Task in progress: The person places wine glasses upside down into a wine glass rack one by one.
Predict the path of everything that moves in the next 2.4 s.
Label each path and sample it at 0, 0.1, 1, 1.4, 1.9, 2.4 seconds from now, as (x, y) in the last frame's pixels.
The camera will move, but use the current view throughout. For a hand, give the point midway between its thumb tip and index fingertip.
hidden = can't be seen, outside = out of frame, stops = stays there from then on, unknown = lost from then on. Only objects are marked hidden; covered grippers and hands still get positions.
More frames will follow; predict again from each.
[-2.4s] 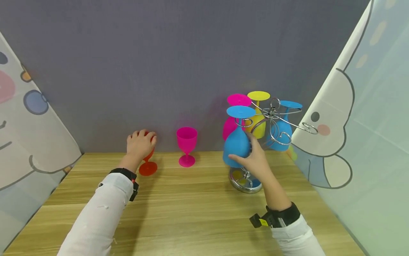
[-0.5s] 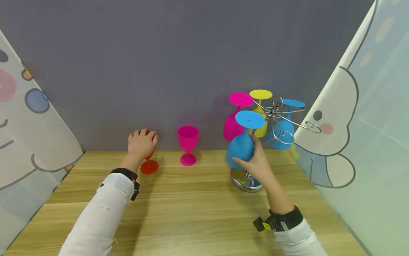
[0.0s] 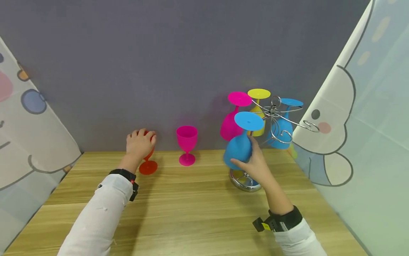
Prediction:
right hand: (242, 148) (242, 148) (245, 147) (249, 150) (251, 165) (268, 160)

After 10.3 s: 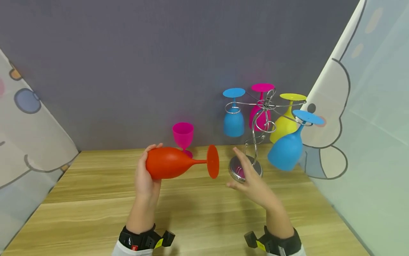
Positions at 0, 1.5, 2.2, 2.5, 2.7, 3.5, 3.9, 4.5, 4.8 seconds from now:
red plastic wine glass: (178, 163) (209, 176) (212, 180) (213, 182) (213, 182) (213, 183) (213, 181) (213, 180) (220, 168)
left hand: (147, 150) (202, 174) (204, 179) (206, 181) (206, 181) (206, 180) (207, 179) (204, 178) (186, 153)
right hand: (230, 168) (209, 189) (207, 193) (208, 195) (208, 195) (208, 194) (209, 193) (210, 190) (217, 179)

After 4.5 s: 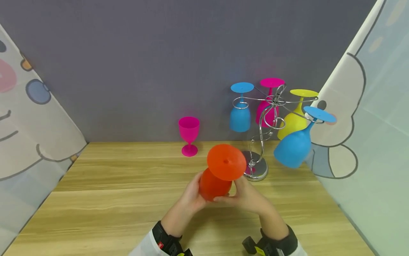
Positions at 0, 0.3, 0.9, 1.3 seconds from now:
red plastic wine glass: (219, 176) (227, 164) (240, 136) hidden
left hand: (210, 173) (193, 148) (190, 112) unknown
right hand: (215, 186) (223, 175) (237, 141) unknown

